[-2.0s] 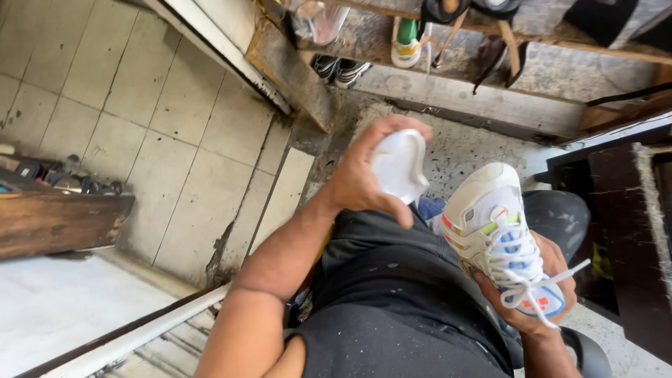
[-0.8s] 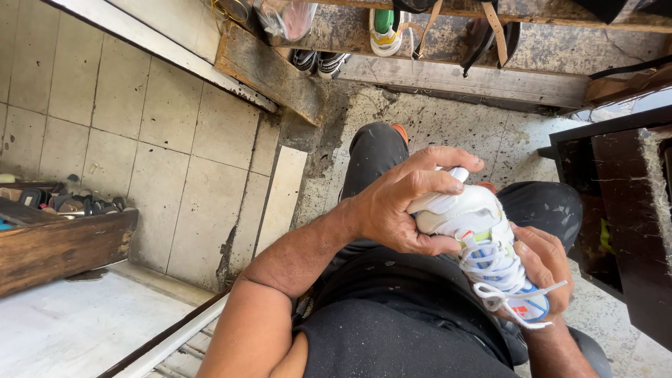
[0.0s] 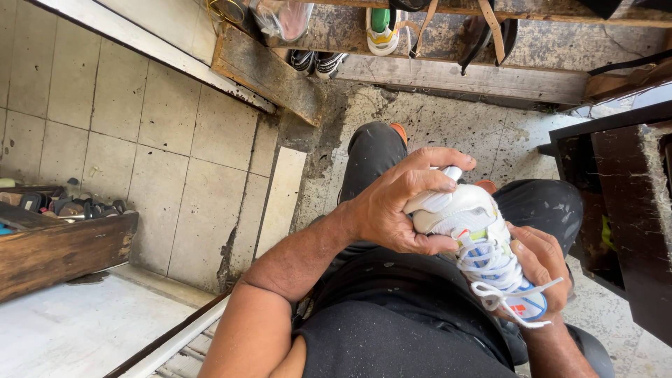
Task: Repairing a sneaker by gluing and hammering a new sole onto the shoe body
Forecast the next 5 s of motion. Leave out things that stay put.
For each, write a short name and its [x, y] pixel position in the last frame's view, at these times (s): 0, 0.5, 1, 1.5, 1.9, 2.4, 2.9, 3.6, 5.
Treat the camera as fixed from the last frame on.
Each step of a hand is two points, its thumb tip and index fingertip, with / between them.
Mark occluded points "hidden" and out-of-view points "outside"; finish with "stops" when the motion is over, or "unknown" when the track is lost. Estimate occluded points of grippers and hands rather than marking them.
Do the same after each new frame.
white sneaker with colorful accents: [483, 250] [483, 248] [484, 247] [489, 240] [494, 236] [503, 233] [507, 226] [507, 224] [447, 206]
white rubber sole: [430, 189] [429, 189] [435, 188] [441, 182] [435, 198] [432, 203] [435, 199] [444, 205] [452, 164]
left hand: [456, 250]/[451, 186] [454, 251]/[451, 188] [457, 248]/[456, 182] [461, 233]/[467, 171] [459, 241]/[472, 165] [451, 200]/[490, 149] [468, 153]/[496, 140] [466, 148]/[498, 133] [425, 177]/[413, 152]
right hand: [489, 297]/[514, 247] [491, 299]/[513, 247] [466, 272]/[512, 238] [471, 272]/[508, 234] [478, 273]/[511, 235] [492, 270]/[522, 230] [496, 265]/[521, 226] [498, 260]/[523, 225] [476, 252]/[468, 216]

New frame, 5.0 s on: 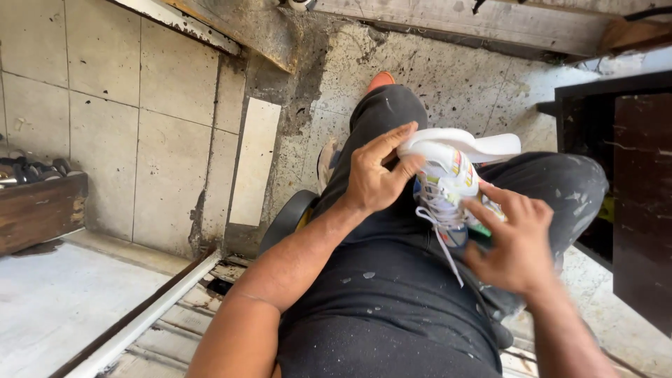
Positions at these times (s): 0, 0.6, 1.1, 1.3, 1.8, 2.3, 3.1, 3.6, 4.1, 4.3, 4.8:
white sneaker with colorful accents: [449, 194] [458, 192] [454, 195] [451, 197] [459, 190] [463, 192] [459, 197] [460, 198] [451, 203] [451, 196] [464, 198]
white rubber sole: [460, 144] [410, 141] [418, 143] [419, 146] [444, 145] [444, 138] [461, 148] [466, 152] [465, 155] [461, 153] [458, 155]
left hand: [425, 158]/[411, 125] [425, 151]/[398, 117] [435, 154]/[419, 132] [435, 154]/[423, 135] [426, 156]/[418, 141] [436, 153]/[422, 123] [438, 157]/[434, 130] [438, 159]/[435, 132] [438, 156]/[433, 132] stops
right hand: [474, 241]/[470, 204] [419, 130]/[408, 125] [429, 128]/[435, 131] [426, 137]/[437, 144] [466, 153]/[460, 125] [460, 142]/[461, 113] [459, 143]/[467, 131] [458, 154]/[468, 145] [425, 163]/[445, 138] [426, 165]/[454, 136] [476, 177]/[489, 123]

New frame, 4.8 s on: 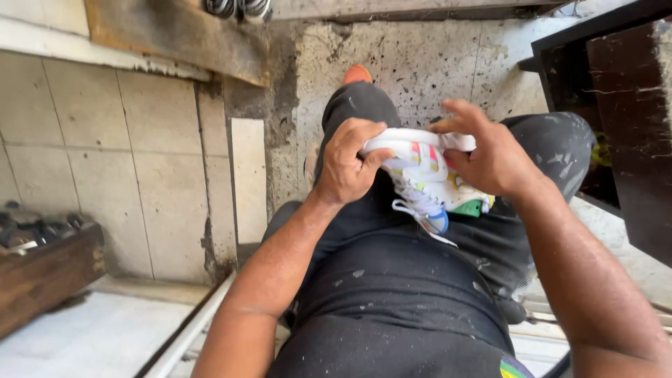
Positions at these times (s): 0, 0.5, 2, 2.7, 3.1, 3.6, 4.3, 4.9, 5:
white sneaker with colorful accents: [435, 181] [432, 174] [442, 179] [438, 212] [451, 225] [472, 201] [484, 202] [481, 197] [480, 198]
white rubber sole: [420, 139] [437, 129] [407, 136] [452, 161] [479, 177] [527, 136] [488, 159] [487, 152] [486, 151]
left hand: [394, 153]/[384, 125] [393, 150]/[384, 123] [395, 152]/[386, 124] [465, 195]/[468, 118] [498, 205]/[490, 168] [560, 150]/[513, 129] [462, 181]/[497, 148] [467, 161]/[487, 152] [467, 164]/[485, 154]
right hand: [448, 156]/[446, 100] [447, 131]/[453, 82] [420, 140]/[427, 137] [461, 181]/[464, 145] [495, 193]/[489, 157] [454, 202]/[511, 150] [465, 207]/[505, 166] [461, 207]/[500, 171] [459, 206]/[498, 170]

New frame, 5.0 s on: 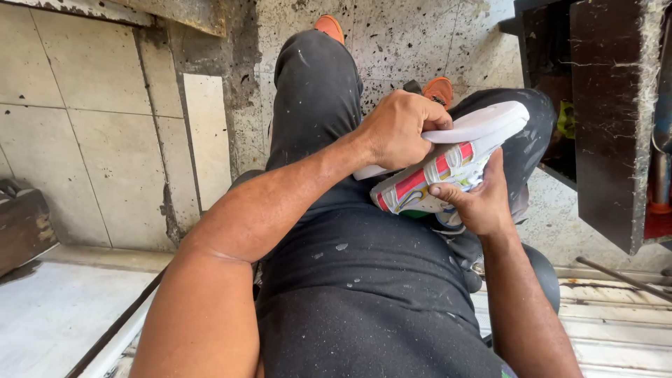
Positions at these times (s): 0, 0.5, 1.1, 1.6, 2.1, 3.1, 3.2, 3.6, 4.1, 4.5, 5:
white sneaker with colorful accents: [443, 178] [452, 171] [434, 183] [448, 172] [465, 178] [464, 172] [463, 172] [460, 173] [463, 173] stops
white rubber sole: [452, 132] [462, 130] [446, 141] [456, 138] [468, 141] [472, 127] stops
knife with dark red handle: hidden hidden hidden hidden hidden hidden hidden [503, 150] [517, 144] [512, 143] [499, 146]
left hand: [431, 144]/[450, 135] [422, 154]/[438, 150] [409, 148]/[423, 147] [413, 171]/[416, 165] [470, 169]/[440, 149] [461, 163]/[444, 135] [466, 164]/[443, 138] [467, 162]/[456, 125] [470, 163]/[456, 135] stops
right hand: [422, 187]/[463, 149] [415, 189]/[460, 147] [411, 189]/[452, 152] [408, 195]/[444, 161] [452, 188]/[484, 167] unknown

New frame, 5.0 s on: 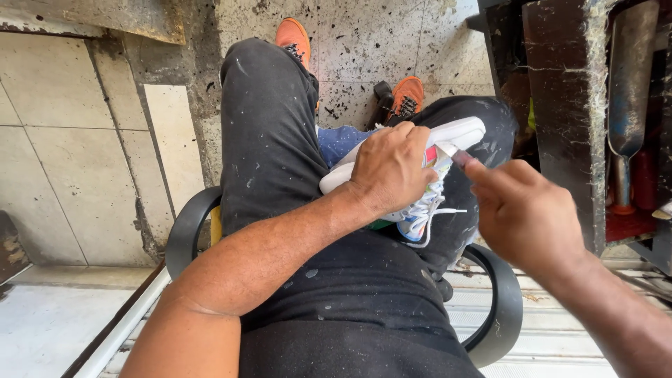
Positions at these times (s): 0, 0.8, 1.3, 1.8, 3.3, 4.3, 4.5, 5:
white sneaker with colorful accents: [426, 191] [428, 191] [430, 191] [431, 190] [421, 200] [448, 105] [430, 111] [381, 149]
white rubber sole: [430, 138] [432, 137] [438, 137] [437, 137] [346, 171] [502, 146] [442, 174] [376, 203]
knife with dark red handle: [461, 159] [461, 162] [457, 165] [455, 165] [510, 128] [669, 219] stops
left hand: [436, 177]/[417, 151] [440, 175]/[419, 146] [437, 168]/[429, 145] [436, 167]/[427, 150] [440, 165]/[422, 146] [392, 287]/[417, 278] [388, 154]/[397, 62] [408, 139]/[406, 122]
right hand: [482, 186]/[464, 163] [487, 205]/[469, 165] [479, 198]/[463, 170] [459, 190]/[460, 171] [461, 122]/[468, 133] [427, 249]/[415, 175] [394, 223]/[398, 188] [375, 215]/[413, 196]

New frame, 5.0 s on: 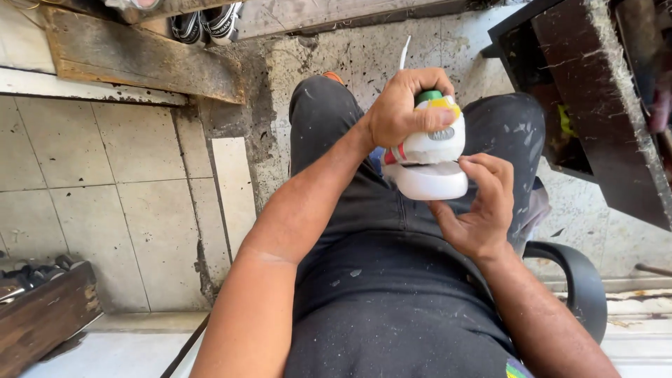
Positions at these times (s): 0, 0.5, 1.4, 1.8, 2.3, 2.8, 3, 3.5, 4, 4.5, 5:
white sneaker with colorful accents: [428, 134] [428, 127] [425, 117] [431, 108] [433, 87] [428, 90] [428, 87] [452, 147] [517, 211] [376, 170] [410, 151]
white rubber sole: [430, 181] [418, 185] [424, 171] [431, 150] [431, 121] [424, 126] [423, 121] [448, 193] [498, 272] [382, 147] [415, 123]
left hand: [453, 114]/[447, 107] [449, 105]/[450, 100] [418, 175]/[411, 160] [428, 156]/[412, 136] [428, 142]/[407, 115] [423, 141]/[412, 101] [422, 125]/[411, 80] [463, 216]/[471, 130] [510, 282]/[531, 230] [323, 150]/[310, 145] [353, 134]/[340, 114]
right hand: [431, 193]/[464, 166] [439, 200]/[443, 196] [424, 180]/[451, 161] [431, 158]/[459, 139] [430, 140]/[459, 117] [432, 143]/[449, 111] [433, 134]/[450, 77] [455, 214]/[488, 136] [501, 277]/[531, 236] outside unknown

